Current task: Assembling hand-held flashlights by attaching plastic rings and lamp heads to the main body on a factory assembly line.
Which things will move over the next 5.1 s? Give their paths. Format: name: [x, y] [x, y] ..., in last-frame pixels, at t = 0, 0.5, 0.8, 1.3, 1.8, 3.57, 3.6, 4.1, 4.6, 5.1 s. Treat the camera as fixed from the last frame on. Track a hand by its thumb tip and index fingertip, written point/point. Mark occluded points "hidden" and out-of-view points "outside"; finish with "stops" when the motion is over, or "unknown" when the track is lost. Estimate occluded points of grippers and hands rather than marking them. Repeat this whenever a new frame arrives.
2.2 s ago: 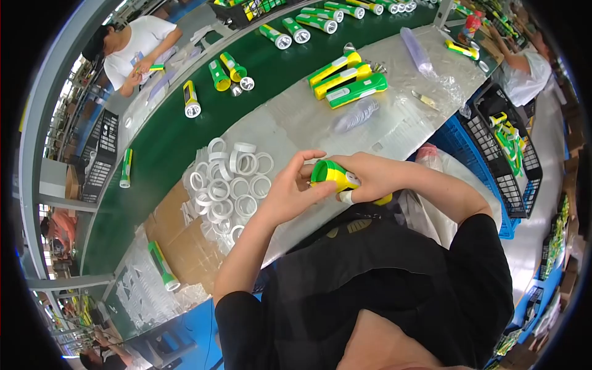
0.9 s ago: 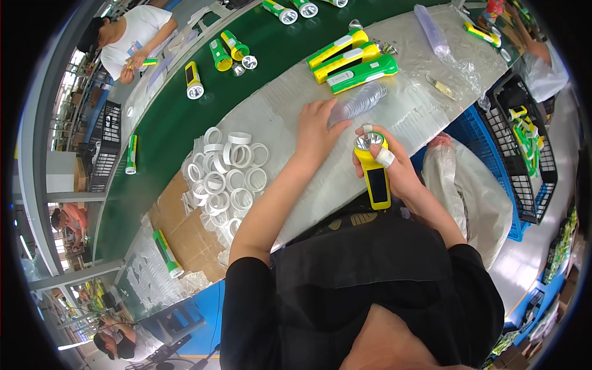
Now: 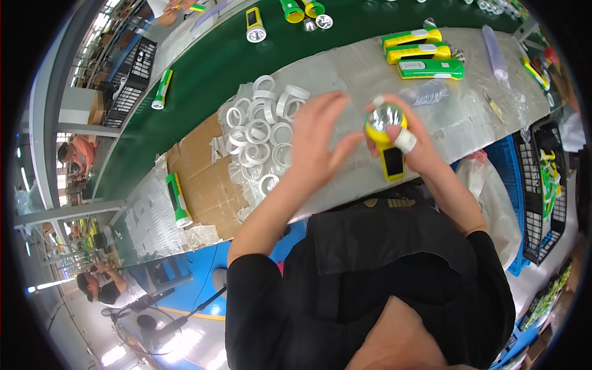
yellow and green flashlight: [389, 146] [382, 118] [387, 123] [395, 126] [403, 128] [396, 175] [405, 180] [218, 11] [231, 33] [231, 33]
yellow and green flashlight: [412, 38] [412, 38] [412, 38] [412, 38] [412, 38] [412, 38] [412, 38] [412, 38] [411, 30] [425, 69]
white plastic ring: [296, 93] [317, 106] [374, 91] [386, 94] [420, 101] [379, 130] [394, 147] [214, 24] [228, 47] [228, 47]
left hand: [359, 137]/[353, 111] [327, 124]/[317, 103] [373, 120]/[370, 98] [379, 126]/[384, 95] [414, 126]/[412, 99] [414, 159]/[400, 121] [422, 190]/[417, 142] [227, 27]/[210, 27] [398, 45]/[388, 32] [383, 84]/[381, 84]
right hand: [387, 124]/[369, 105] [374, 108]/[363, 83] [374, 113]/[364, 84] [392, 114]/[386, 62] [441, 113]/[423, 93] [384, 175]/[371, 151] [395, 196]/[368, 168] [426, 27]/[439, 30] [418, 20]/[435, 19] [422, 47]/[395, 44]

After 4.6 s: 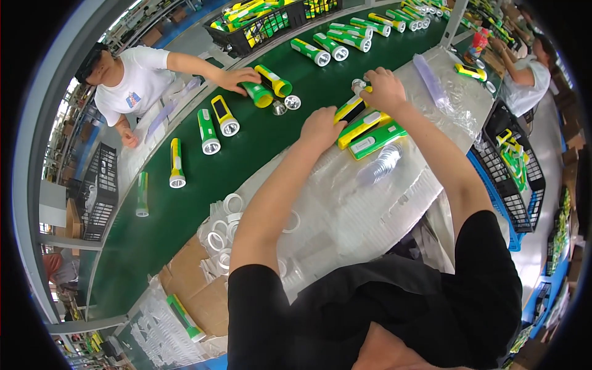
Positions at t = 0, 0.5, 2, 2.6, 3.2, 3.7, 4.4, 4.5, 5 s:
yellow and green flashlight: [352, 106] [381, 176] [414, 250] [380, 269] [357, 232] [354, 228] [371, 238] stops
white plastic ring: hidden hidden hidden [271, 226] [299, 207] [332, 201] [372, 194] [373, 192] [376, 184]
left hand: [342, 120]/[330, 108] [342, 181]/[339, 177] [380, 218]/[381, 191] [359, 240]/[370, 218] [303, 221]/[307, 199] [340, 217]/[332, 199] [378, 208]/[367, 187] [380, 207]/[369, 187] [383, 202]/[375, 182]
right hand: [355, 86]/[370, 76] [370, 139]/[343, 136] [403, 225]/[377, 204] [366, 236]/[351, 217] [345, 205]/[327, 183] [339, 207]/[319, 178] [392, 187]/[367, 176] [395, 182]/[369, 175] [373, 182]/[381, 154]

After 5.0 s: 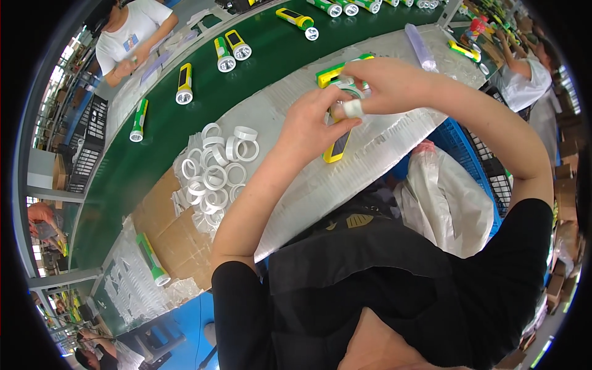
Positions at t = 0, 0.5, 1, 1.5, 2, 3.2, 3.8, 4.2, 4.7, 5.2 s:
yellow and green flashlight: [339, 138] [335, 141] [330, 138] [325, 146] [206, 58] [244, 41] stops
yellow and green flashlight: [339, 71] [339, 71] [339, 71] [339, 71] [339, 71] [352, 177] [353, 184] [377, 164] [369, 168] [348, 169]
white plastic ring: [348, 98] [345, 103] [336, 101] [304, 114] hidden [244, 51] stops
left hand: [356, 125]/[348, 103] [356, 125]/[345, 103] [348, 122]/[337, 102] [322, 128]/[317, 103] [212, 60]/[201, 57] [317, 89]/[364, 104] [352, 154]/[361, 143] [351, 125]/[340, 104] [349, 141]/[362, 124] [328, 141]/[337, 122]
right hand: [347, 104]/[357, 83] [342, 115]/[355, 90] [336, 113]/[348, 90] [331, 184]/[320, 176] [329, 114]/[326, 114] [352, 178]/[313, 170] [336, 160]/[328, 143] [379, 136]/[362, 127] [363, 141]/[347, 132] [339, 137]/[320, 130]

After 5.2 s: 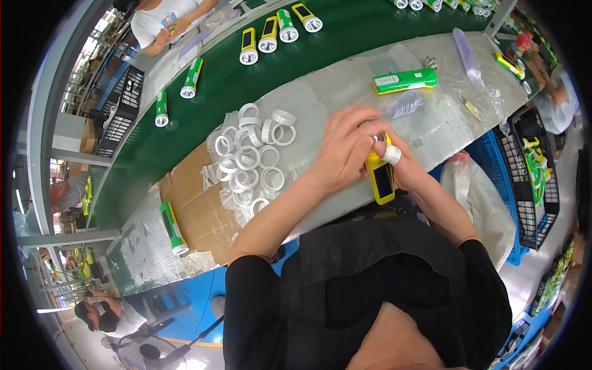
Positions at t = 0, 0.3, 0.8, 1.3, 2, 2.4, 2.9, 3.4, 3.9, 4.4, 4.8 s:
yellow and green flashlight: [380, 170] [372, 141] [380, 132] [386, 134] [392, 141] [391, 146] stops
white plastic ring: [283, 117] [313, 110] [379, 97] [382, 104] [404, 111] [402, 109] [406, 117] [407, 114] [405, 112] [403, 113] [408, 116]
left hand: [365, 140]/[376, 122] [282, 131]/[280, 105] [373, 123]/[363, 102] [381, 136]/[380, 107] [402, 136]/[398, 111] [404, 134]/[398, 110] [407, 138]/[406, 115] [404, 140]/[407, 117] [407, 138]/[407, 113] [406, 137]/[403, 114] [411, 138]/[411, 114]
right hand: [377, 137]/[358, 127] [361, 133]/[353, 107] [368, 123]/[366, 98] [385, 112]/[379, 81] [424, 117]/[408, 105] [409, 111]/[412, 94] [408, 127]/[412, 100] [402, 125]/[410, 99] [407, 126]/[418, 92] [414, 122]/[428, 100] [409, 122]/[419, 99]

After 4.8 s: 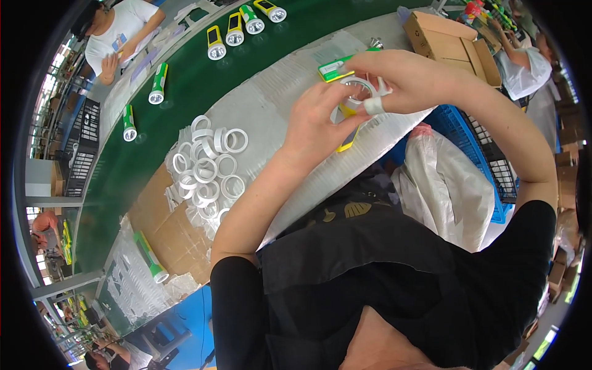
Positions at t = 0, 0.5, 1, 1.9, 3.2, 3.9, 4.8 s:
yellow and green flashlight: [349, 129] [353, 132] [349, 132] [327, 126] [194, 46] stops
green flashlight with yellow trim: [339, 68] [339, 68] [339, 68] [339, 68] [360, 56] [347, 150] [381, 137]
white plastic ring: [357, 94] [361, 93] [353, 93] [318, 108] [194, 57] stops
left hand: [366, 117]/[360, 92] [366, 120]/[362, 98] [358, 118]/[354, 94] [341, 115]/[322, 64] [345, 79]/[337, 57] [317, 114]/[330, 119] [338, 110]/[328, 86]
right hand: [360, 101]/[367, 77] [361, 111]/[369, 80] [347, 106]/[365, 77] [315, 142]/[314, 125] [371, 53]/[361, 55] [326, 163]/[311, 138] [373, 115]/[354, 107]

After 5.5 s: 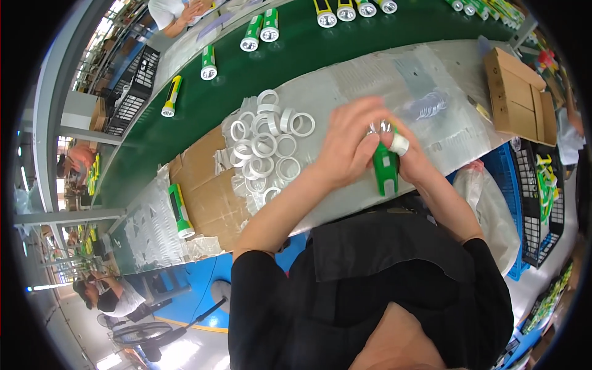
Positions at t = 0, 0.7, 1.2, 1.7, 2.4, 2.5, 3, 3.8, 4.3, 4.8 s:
green flashlight with yellow trim: [385, 162] [388, 127] [398, 129] [406, 135] [404, 135] [403, 136] [393, 126] [290, 11] stops
green flashlight with solar panel: [180, 211] [180, 211] [180, 211] [180, 211] [180, 211] [180, 211] [180, 211] [180, 211] [174, 204] [135, 222]
white plastic ring: hidden [378, 96] [390, 100] [421, 108] [422, 105] [423, 106] [384, 100] [295, 20] stops
left hand: [372, 133]/[381, 114] [382, 122]/[377, 98] [392, 135]/[392, 104] [422, 134]/[418, 108] [423, 132]/[420, 106] [420, 130]/[417, 107] [399, 114]/[382, 89] [297, 31]/[281, 17] [187, 213]/[170, 203] [139, 228]/[133, 223]
right hand: [380, 129]/[366, 119] [376, 116]/[370, 89] [397, 115]/[395, 82] [440, 120]/[421, 99] [423, 115]/[433, 93] [421, 131]/[417, 93] [376, 141]/[383, 120] [425, 94]/[421, 67] [442, 69]/[440, 55] [502, 80]/[508, 72]

